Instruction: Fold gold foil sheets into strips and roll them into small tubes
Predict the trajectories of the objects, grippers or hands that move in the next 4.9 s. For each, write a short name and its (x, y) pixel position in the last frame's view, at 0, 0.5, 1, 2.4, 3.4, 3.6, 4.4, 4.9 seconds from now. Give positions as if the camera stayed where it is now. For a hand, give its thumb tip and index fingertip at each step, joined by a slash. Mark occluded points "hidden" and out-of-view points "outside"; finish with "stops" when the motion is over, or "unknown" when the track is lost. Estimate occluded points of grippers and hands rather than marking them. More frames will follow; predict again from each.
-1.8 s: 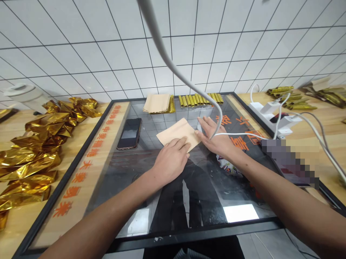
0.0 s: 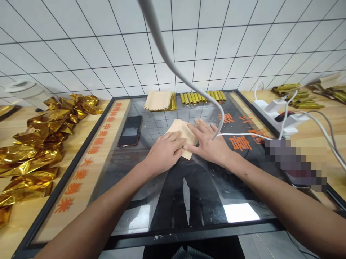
right hand: (187, 142)/(190, 124) (186, 143)/(189, 125) (191, 139)/(192, 123) (190, 138)/(192, 123) (194, 136)/(194, 122) (198, 133)/(199, 119) (194, 135)/(192, 121) (198, 132)/(195, 122)

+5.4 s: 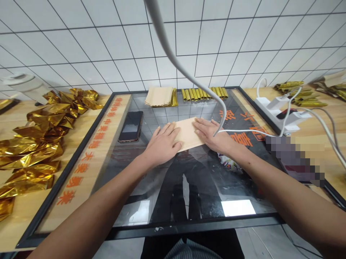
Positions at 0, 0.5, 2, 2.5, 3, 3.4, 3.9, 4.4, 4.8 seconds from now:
gold foil sheet with tan paper backing: (185, 135) (186, 136) (186, 138) (187, 137) (186, 135) (185, 134) (183, 131) (180, 129) (180, 129)
left hand: (180, 141)/(180, 130) (181, 144)/(183, 132) (188, 148)/(185, 131) (187, 148)/(184, 132) (183, 146)/(181, 130) (188, 150)/(186, 146) (182, 140)/(182, 144) (180, 140)/(180, 144) (175, 138)/(175, 145)
right hand: (197, 131)/(192, 125) (191, 136)/(186, 127) (189, 137)/(186, 123) (193, 135)/(190, 125) (191, 138)/(186, 127) (196, 132)/(191, 124) (189, 143)/(184, 128) (192, 138)/(189, 140) (193, 135)/(189, 136)

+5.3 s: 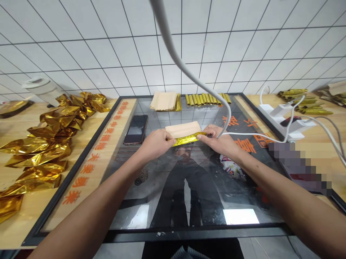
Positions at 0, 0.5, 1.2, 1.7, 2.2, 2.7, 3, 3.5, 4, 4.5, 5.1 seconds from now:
left hand: (174, 141)/(166, 148) (173, 140)/(165, 146) (171, 142)/(167, 143) (169, 140)/(172, 140) (194, 154)/(194, 148) (198, 157)/(197, 149) stops
right hand: (197, 135)/(202, 142) (199, 134)/(207, 141) (198, 135)/(205, 139) (198, 136)/(205, 140) (198, 135)/(205, 139) (198, 135)/(205, 139) (198, 135)/(205, 139) (204, 133)/(206, 136) (203, 133)/(205, 132) (204, 134)/(204, 132) (203, 139)/(203, 133)

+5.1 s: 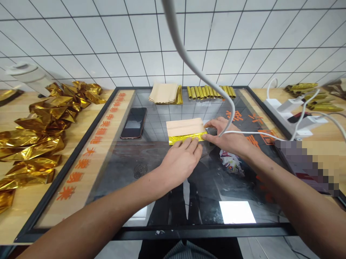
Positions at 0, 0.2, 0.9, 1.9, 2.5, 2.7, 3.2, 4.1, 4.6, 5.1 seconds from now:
left hand: (197, 154)/(199, 145) (193, 149)/(193, 142) (194, 158)/(191, 142) (177, 165)/(175, 148) (196, 169)/(192, 149) (193, 169)/(187, 149) (190, 169)/(182, 149) (193, 162)/(185, 142) (193, 162)/(187, 143) (188, 160)/(187, 142)
right hand: (205, 135)/(205, 128) (205, 135)/(205, 128) (204, 133)/(201, 126) (193, 154)/(190, 138) (194, 154)/(189, 138) (193, 154)/(190, 138) (193, 154)/(192, 138) (193, 154)/(192, 137) (202, 152)/(201, 136) (182, 161)/(181, 139)

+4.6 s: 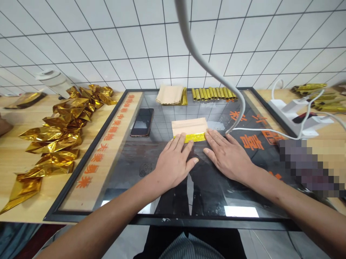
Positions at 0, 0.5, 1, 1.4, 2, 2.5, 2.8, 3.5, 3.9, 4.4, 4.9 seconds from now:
left hand: (197, 158)/(191, 141) (192, 157)/(192, 140) (194, 160)/(189, 141) (184, 161)/(181, 143) (196, 159)/(192, 139) unknown
right hand: (205, 150)/(205, 134) (186, 157)/(186, 137) (199, 151)/(196, 136) (199, 151)/(196, 136) (199, 151)/(196, 136) (204, 146)/(204, 132) (195, 151)/(195, 132) (201, 148)/(200, 133) (204, 144)/(205, 129) (203, 147)/(203, 133) (194, 152)/(191, 136)

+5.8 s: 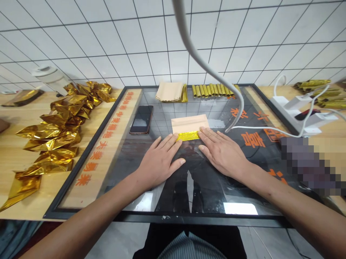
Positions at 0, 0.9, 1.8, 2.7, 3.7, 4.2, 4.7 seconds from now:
gold foil sheet with tan paper backing: (191, 128) (193, 131) (201, 139) (192, 142) (192, 137) stops
left hand: (184, 159)/(182, 142) (183, 158)/(183, 142) (206, 164)/(201, 150) (177, 145)/(185, 146) (182, 147)/(182, 151) (177, 144)/(179, 143) (177, 145)/(184, 143)
right hand: (200, 146)/(198, 133) (210, 132)/(207, 121) (212, 132)/(205, 125) (205, 144)/(199, 144) (202, 135)/(202, 140) (200, 136)/(201, 136) (201, 136)/(201, 133)

